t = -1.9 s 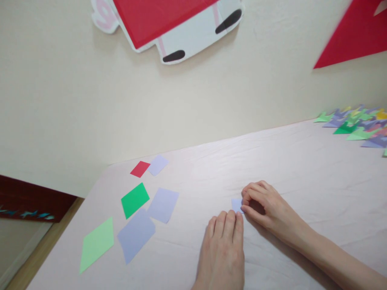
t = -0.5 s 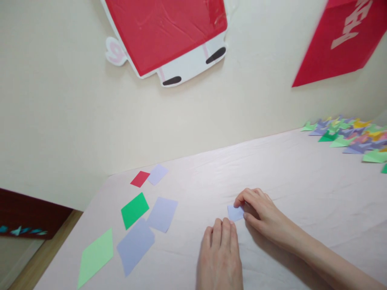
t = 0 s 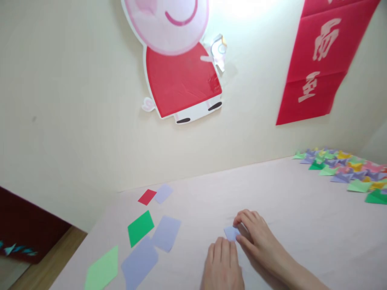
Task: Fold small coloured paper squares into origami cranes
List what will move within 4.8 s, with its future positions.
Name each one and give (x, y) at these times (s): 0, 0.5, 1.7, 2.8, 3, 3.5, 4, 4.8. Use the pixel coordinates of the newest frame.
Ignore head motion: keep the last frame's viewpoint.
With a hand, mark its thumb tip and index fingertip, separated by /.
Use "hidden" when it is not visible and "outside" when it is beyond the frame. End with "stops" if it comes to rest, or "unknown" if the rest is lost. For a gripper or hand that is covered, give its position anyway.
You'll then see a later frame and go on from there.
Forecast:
folded lavender origami paper: (232, 234) (229, 241) stops
left hand: (233, 261)/(232, 242) (232, 250)/(226, 227) (221, 240)/(225, 244) (219, 240)/(224, 242) (218, 239)/(224, 238) (218, 240)/(224, 238) (220, 241)/(225, 238) (222, 238)/(226, 238)
right hand: (241, 234)/(236, 230) (241, 234)/(236, 237) (236, 241)/(235, 247) (238, 237)/(233, 243) (238, 238)/(232, 243) (237, 240)/(232, 243) (232, 240)/(232, 242) (243, 242)/(235, 248)

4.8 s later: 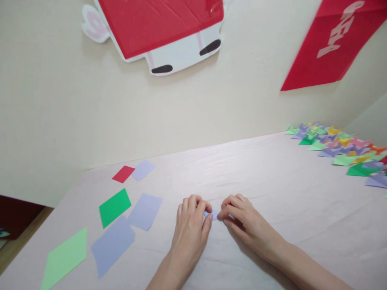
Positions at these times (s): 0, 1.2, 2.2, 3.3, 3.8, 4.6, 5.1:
left hand: (207, 214)/(211, 214) (205, 219)/(210, 215) (204, 222)/(209, 214) (208, 208)/(207, 210) (205, 216)/(206, 211) (207, 215)/(208, 219) (203, 217)/(211, 210)
right hand: (229, 218)/(220, 224) (226, 229)/(214, 223) (230, 225)/(215, 224) (212, 207)/(213, 214) (213, 209)/(214, 216) (216, 211)/(216, 215) (216, 210)/(213, 212)

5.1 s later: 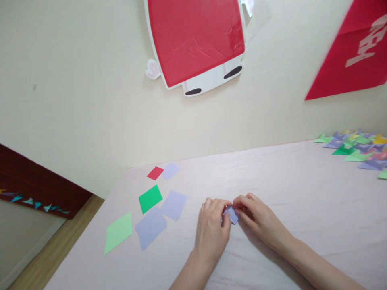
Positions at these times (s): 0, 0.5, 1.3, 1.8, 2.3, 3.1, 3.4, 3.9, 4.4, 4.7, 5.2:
folded lavender origami paper: (232, 214) (230, 212) (234, 210) (230, 210) (228, 210) (228, 210) (232, 193) (230, 198) (232, 203) stops
left hand: (225, 215)/(232, 209) (221, 220)/(232, 213) (229, 206)/(230, 209) (227, 202)/(228, 207) (224, 200)/(228, 203) (225, 197)/(227, 204) (226, 192)/(225, 188) (236, 203)/(240, 199) (238, 202)/(240, 203) (239, 207)/(241, 202) (235, 197)/(236, 201)
right hand: (238, 209)/(234, 211) (236, 210)/(235, 214) (238, 203)/(236, 208) (232, 204)/(232, 205) (230, 204)/(231, 204) (228, 202)/(233, 207) (236, 190)/(240, 197) (232, 197)/(227, 196) (235, 198)/(231, 200) (234, 197)/(229, 196) (234, 197)/(228, 200)

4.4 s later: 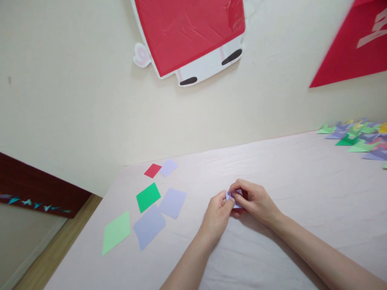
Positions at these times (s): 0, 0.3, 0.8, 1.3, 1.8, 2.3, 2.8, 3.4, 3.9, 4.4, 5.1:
folded lavender origami paper: (233, 199) (233, 197) (231, 199) (227, 198) (224, 195) (226, 196) (224, 196) (228, 198) (228, 193) (238, 204) (234, 204)
right hand: (235, 194)/(231, 196) (235, 194)/(229, 192) (234, 194)/(228, 197) (232, 193)/(230, 189) (232, 186)/(233, 192) (232, 184)/(236, 192) (236, 179)/(235, 185) (231, 185)/(236, 194) (237, 181)/(233, 180) (247, 206)/(239, 206) (243, 205)/(241, 211)

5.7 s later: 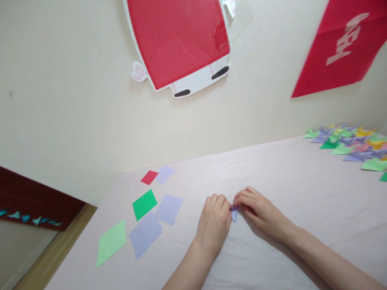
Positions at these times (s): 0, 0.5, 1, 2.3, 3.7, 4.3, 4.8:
folded lavender origami paper: (234, 212) (233, 209) (230, 209) (228, 208) (227, 196) (229, 199) (230, 200)
left hand: (227, 211)/(232, 213) (228, 206)/(229, 208) (227, 202)/(228, 206) (229, 205)/(230, 204) (229, 200)/(234, 202) (231, 202)/(237, 203) (232, 200)/(236, 199)
right hand: (243, 207)/(235, 212) (234, 204)/(236, 209) (233, 204)/(232, 205) (231, 205)/(232, 204) (229, 194)/(225, 193) (233, 197)/(226, 199) (230, 195)/(228, 199)

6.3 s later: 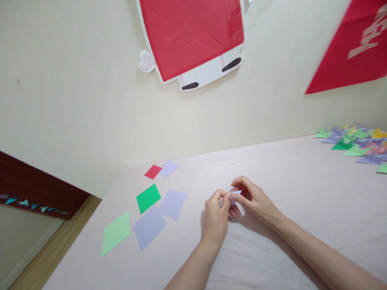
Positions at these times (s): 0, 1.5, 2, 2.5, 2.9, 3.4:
left hand: (230, 191)/(232, 203) (222, 202)/(223, 211) (247, 232)/(233, 200) (236, 233)/(217, 205) (233, 208)/(233, 196) (230, 206)/(232, 203)
right hand: (231, 193)/(233, 190) (231, 193)/(234, 201) (235, 193)/(232, 184) (239, 192)/(230, 182) (238, 194)/(234, 199) (244, 201)/(237, 206)

